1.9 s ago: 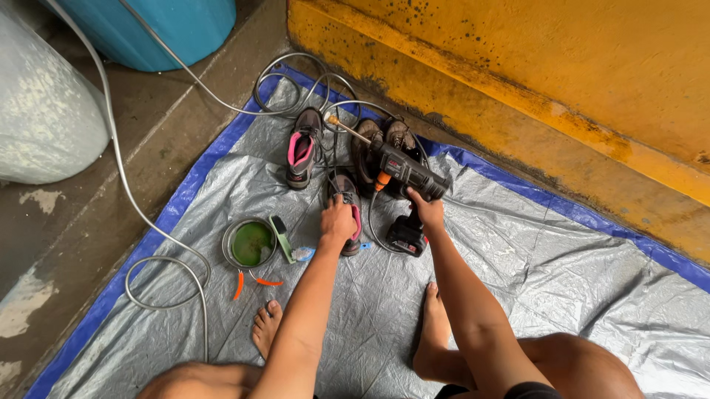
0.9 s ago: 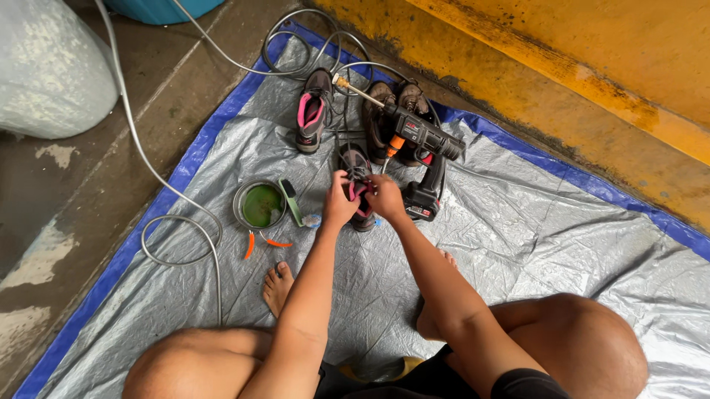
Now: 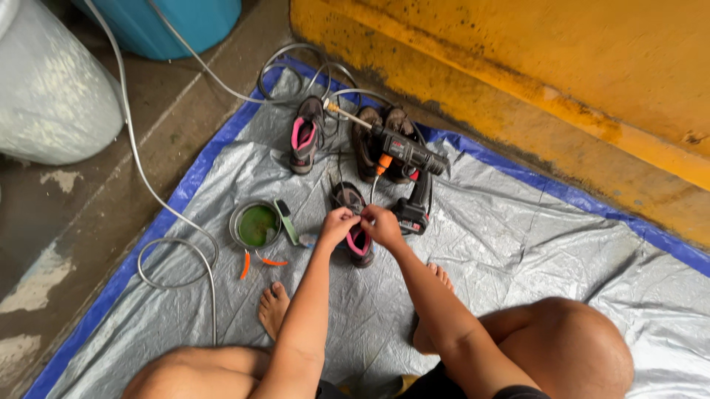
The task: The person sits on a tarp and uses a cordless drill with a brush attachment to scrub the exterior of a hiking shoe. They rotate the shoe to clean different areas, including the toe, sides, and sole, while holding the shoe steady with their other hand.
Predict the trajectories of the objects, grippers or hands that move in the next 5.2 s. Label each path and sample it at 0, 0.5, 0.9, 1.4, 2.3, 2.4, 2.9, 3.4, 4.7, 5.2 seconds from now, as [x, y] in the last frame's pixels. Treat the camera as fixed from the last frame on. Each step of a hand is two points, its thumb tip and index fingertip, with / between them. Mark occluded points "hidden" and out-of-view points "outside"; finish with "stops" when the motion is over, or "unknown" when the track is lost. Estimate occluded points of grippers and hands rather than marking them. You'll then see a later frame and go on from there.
left hand: [362, 217]/[356, 216] [365, 217]/[360, 220] [362, 220]/[361, 215] [357, 212]/[357, 214] [364, 217]/[365, 213] [371, 214]/[365, 213] [370, 220]/[369, 216] [366, 224]/[366, 217] [358, 202]/[356, 188] [343, 180]/[345, 168]
right hand: [361, 221]/[362, 214] [361, 221]/[364, 222] [363, 222]/[368, 219] [381, 183]/[385, 182] [371, 224]/[376, 218] [368, 221]/[370, 221] [374, 221]/[373, 219] [372, 220]/[370, 222] [365, 205]/[364, 204] [376, 189]/[375, 187]

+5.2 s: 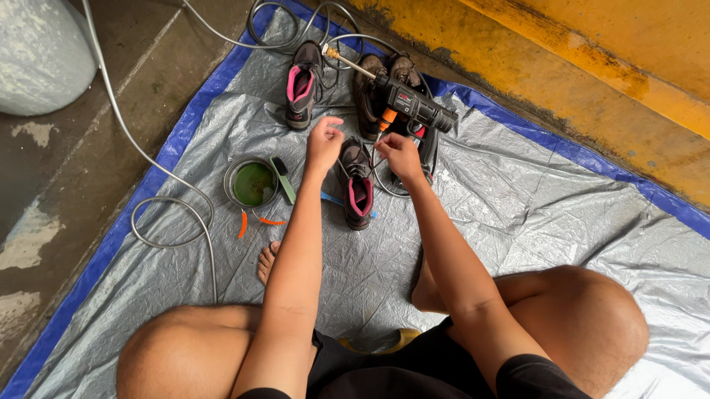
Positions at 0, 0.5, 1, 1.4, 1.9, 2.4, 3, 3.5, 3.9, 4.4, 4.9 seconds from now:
left hand: [339, 135]/[341, 121] [328, 133]/[332, 137] [357, 183]/[347, 169] [342, 181]/[345, 170] [340, 181]/[343, 180] [348, 176]/[348, 178] [346, 177]/[346, 176] [342, 179]/[344, 180] [343, 179]/[345, 179] [344, 182]/[345, 182] [345, 174]/[346, 176]
right hand: [374, 145]/[373, 143] [397, 144]/[400, 144] [357, 188]/[356, 160] [370, 185]/[370, 172] [376, 182]/[374, 175] [356, 179]/[355, 177] [361, 179]/[359, 181] [355, 184]/[355, 183] [354, 180]/[357, 179] [357, 184]/[356, 183] [355, 179]/[359, 176]

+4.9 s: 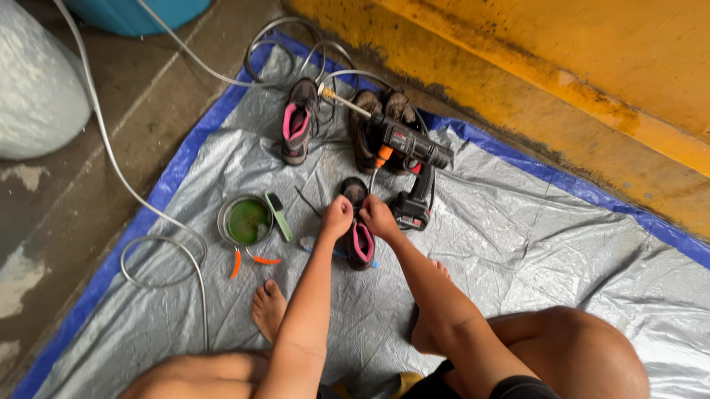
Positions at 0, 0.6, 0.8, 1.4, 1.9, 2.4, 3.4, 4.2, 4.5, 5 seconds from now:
black cordless pressure washer gun: [414, 147] [414, 147] [414, 147] [414, 147] [414, 147] [414, 147] [422, 149] [382, 148] [384, 183] [391, 219]
gray hiking shoe with pink lining: [357, 224] [357, 226] [358, 223] [359, 217] [361, 222] [363, 224] [376, 213] [343, 195] [347, 198] [340, 196]
left hand: [350, 205]/[350, 207] [346, 207]/[347, 209] [345, 202]/[346, 203] [342, 219]/[335, 198] [344, 224]/[340, 212] [361, 214]/[354, 215] [377, 189]/[382, 185] [336, 181]/[338, 169] [338, 189]/[337, 172] [339, 190]/[341, 178]
right hand: [359, 209]/[363, 206] [362, 208]/[364, 208] [363, 202]/[366, 199] [377, 216]/[378, 205] [377, 231]/[376, 212] [366, 206]/[372, 202] [417, 182]/[442, 177] [383, 180]/[390, 166] [403, 194]/[390, 174] [428, 224]/[401, 207]

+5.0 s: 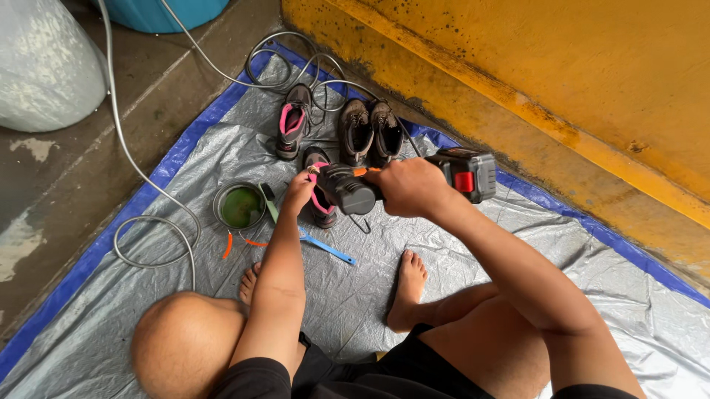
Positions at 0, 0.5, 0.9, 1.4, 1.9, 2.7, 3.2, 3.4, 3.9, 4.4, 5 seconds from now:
black cordless pressure washer gun: [362, 187] [379, 187] [385, 190] [386, 190] [385, 193] [425, 188] [420, 187] [404, 188] [396, 196] [397, 196] [391, 196]
gray hiking shoe with pink lining: [318, 188] [320, 188] [320, 188] [322, 188] [320, 188] [337, 188] [335, 188] [322, 188] [319, 188] [318, 188] [326, 187]
left hand: [317, 182]/[320, 171] [310, 182]/[320, 168] [312, 181]/[319, 168] [308, 187]/[317, 168] [307, 188]/[317, 169] [347, 189]/[354, 169] [337, 187]/[351, 170] [309, 191]/[320, 167] [304, 197]/[310, 168] [325, 221]/[314, 169] [339, 213]/[326, 165]
right hand: [393, 197]/[372, 184] [407, 197]/[393, 185] [414, 199]/[400, 188] [415, 197]/[400, 186] [415, 202]/[403, 193] [454, 200]/[443, 188] [442, 202]/[439, 189] [426, 202]/[424, 189] [421, 198]/[412, 194] [427, 199]/[417, 195] [421, 203]/[411, 196]

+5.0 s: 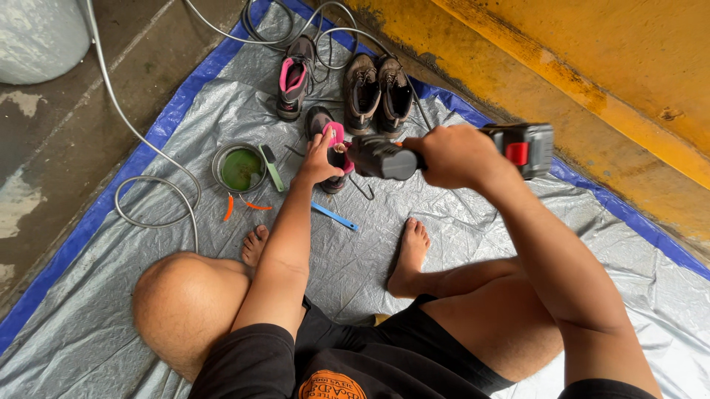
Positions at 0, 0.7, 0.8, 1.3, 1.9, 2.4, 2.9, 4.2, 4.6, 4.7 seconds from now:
black cordless pressure washer gun: [397, 161] [364, 205] [363, 205] [361, 204] [361, 200] [362, 202] [364, 197] [376, 175] stops
gray hiking shoe with pink lining: [330, 150] [331, 144] [330, 143] [329, 144] [328, 144] [328, 145] [326, 144] [324, 117] [321, 108] [320, 109]
left hand: [343, 177]/[330, 126] [329, 158]/[328, 125] [328, 159]/[329, 126] [326, 160]/[327, 127] [326, 161]/[324, 127] [329, 161]/[328, 127] [326, 144]/[321, 132] [314, 132]/[311, 126] [309, 137]/[309, 122] [309, 138]/[309, 127]
right hand: [429, 170]/[419, 162] [395, 220]/[379, 203] [393, 218]/[381, 204] [390, 214]/[378, 202] [391, 214]/[378, 200] [393, 217]/[380, 203] [394, 211]/[381, 196] [402, 197]/[390, 175] stops

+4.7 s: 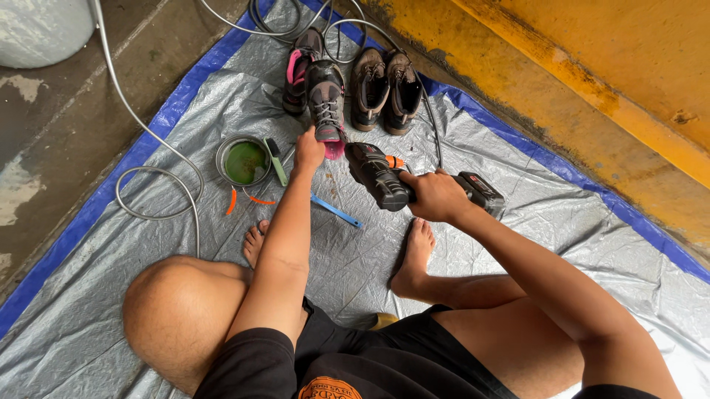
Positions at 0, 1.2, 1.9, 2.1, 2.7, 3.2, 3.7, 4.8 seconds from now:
black cordless pressure washer gun: [385, 180] [384, 174] [399, 166] [400, 168] [377, 210] [372, 206] [387, 173] [391, 204]
gray hiking shoe with pink lining: [327, 109] [331, 110] [331, 105] [328, 100] [327, 154] [325, 155] [336, 97] [346, 135]
left hand: [315, 138]/[315, 126] [322, 135]/[322, 122] [322, 133]/[321, 117] [319, 128]/[318, 116] [325, 157]/[321, 160] [326, 153]/[320, 164] [329, 122]/[327, 111] [329, 153]/[327, 149]
right hand: [411, 203]/[401, 183] [418, 196]/[402, 171] [430, 190]/[413, 164] [430, 193]/[413, 166] [404, 210]/[397, 207] [399, 205]/[393, 202] [416, 193]/[408, 176] [420, 221]/[400, 196]

